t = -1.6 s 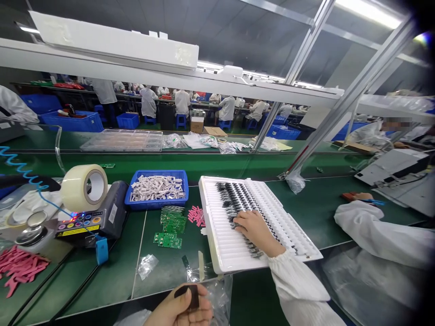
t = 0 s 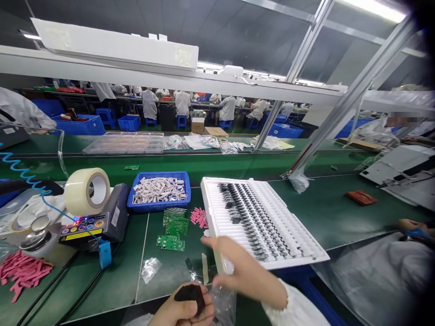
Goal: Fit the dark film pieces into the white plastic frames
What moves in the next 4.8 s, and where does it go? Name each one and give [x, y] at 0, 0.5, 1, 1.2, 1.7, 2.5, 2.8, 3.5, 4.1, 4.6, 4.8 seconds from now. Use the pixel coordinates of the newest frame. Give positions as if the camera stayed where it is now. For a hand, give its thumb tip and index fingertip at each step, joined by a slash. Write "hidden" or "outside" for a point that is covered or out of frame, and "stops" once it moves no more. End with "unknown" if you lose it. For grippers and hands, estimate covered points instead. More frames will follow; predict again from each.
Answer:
stack of dark film pieces: [190, 298] [189, 296] [187, 298] [184, 300] [187, 301] [193, 253] [189, 254] [180, 241] [205, 226] [223, 234] [218, 239]
left hand: [196, 304]/[201, 287] [191, 295]/[201, 289] [190, 297]/[198, 290] [188, 298]/[195, 291] [191, 298]/[198, 293] [198, 250]/[205, 250] [192, 250]/[201, 251] [180, 236]/[183, 234] [206, 220]/[209, 220] [223, 226]/[224, 226] [217, 229]/[220, 230]
right hand: [210, 274]/[202, 237] [240, 218]/[236, 216] [237, 218]/[232, 217] [237, 219]/[232, 216] [237, 218]/[237, 223] [211, 241]/[210, 241] [197, 254]/[191, 249] [183, 241]/[162, 230] [204, 237]/[191, 208] [224, 245]/[206, 221] [221, 252]/[200, 221]

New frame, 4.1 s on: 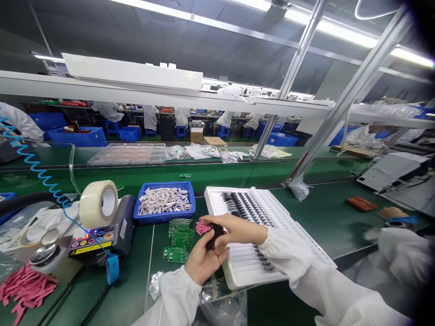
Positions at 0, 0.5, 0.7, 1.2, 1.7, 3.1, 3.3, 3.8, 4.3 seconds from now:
stack of dark film pieces: [213, 236] [233, 245] [229, 251] [190, 313] [164, 324] outside [139, 278] [139, 239] hidden
left hand: [214, 231]/[217, 231] [231, 236]/[232, 236] [225, 239]/[228, 240] [195, 309]/[202, 298] [172, 312]/[181, 303] [150, 288]/[172, 297] [143, 250]/[150, 254] [133, 231]/[139, 228] unknown
right hand: [214, 248]/[199, 218] [234, 256]/[215, 232] [231, 263]/[209, 232] outside/[178, 317] outside/[137, 297] outside [148, 291]/[133, 281] [138, 245]/[138, 235] [139, 239]/[135, 230]

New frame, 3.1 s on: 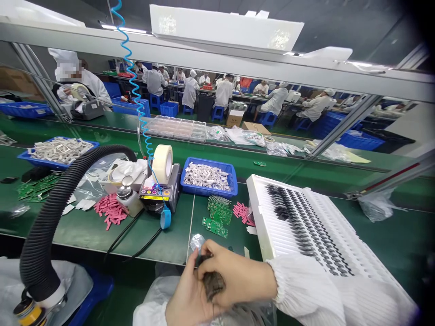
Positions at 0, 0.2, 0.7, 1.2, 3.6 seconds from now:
stack of dark film pieces: [211, 279] [195, 235] [187, 204] hidden [193, 199]
left hand: [202, 246]/[223, 261] [193, 214]/[201, 219] [182, 196]/[185, 194] unknown
right hand: [216, 308]/[198, 285] [200, 247]/[188, 235] [185, 208]/[186, 201] [186, 204]/[183, 196] unknown

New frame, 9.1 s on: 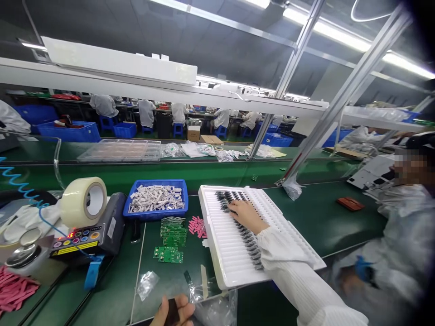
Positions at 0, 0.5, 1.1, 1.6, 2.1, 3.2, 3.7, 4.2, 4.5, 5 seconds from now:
stack of dark film pieces: hidden hidden [173, 301] [183, 302] [177, 297] hidden hidden [164, 297] [174, 308] [173, 299]
right hand: [229, 211]/[228, 206] [224, 207]/[224, 202] [215, 224]/[211, 221] [188, 301]/[183, 296] [176, 315]/[166, 285] unknown

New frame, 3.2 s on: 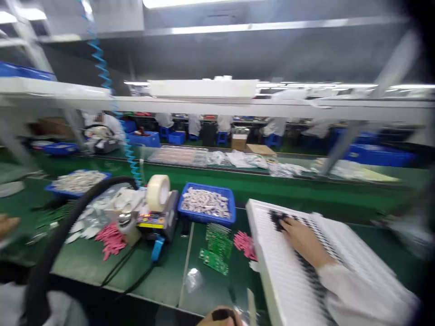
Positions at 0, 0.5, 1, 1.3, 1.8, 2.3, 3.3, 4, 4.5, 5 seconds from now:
stack of dark film pieces: hidden hidden [219, 300] [229, 316] [227, 307] outside [183, 238] stops

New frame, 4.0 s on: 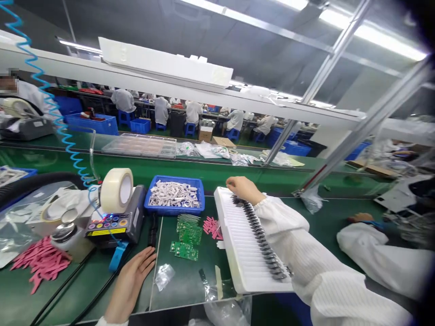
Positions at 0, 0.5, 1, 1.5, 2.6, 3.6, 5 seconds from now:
stack of dark film pieces: [238, 201] [240, 202] [240, 202] [241, 202] [214, 289] [189, 285] [191, 289]
left hand: [147, 252]/[151, 247] [152, 251]/[151, 244] [159, 249]/[152, 248] [161, 253]/[156, 251] [210, 262]/[228, 287] [190, 259]/[201, 272] [185, 258]/[198, 280]
right hand: [225, 188]/[226, 186] [240, 206]/[240, 200] [240, 204]/[239, 199] [239, 204]/[239, 199] [230, 216]/[227, 210] [230, 209]/[231, 209] [235, 194]/[236, 191]

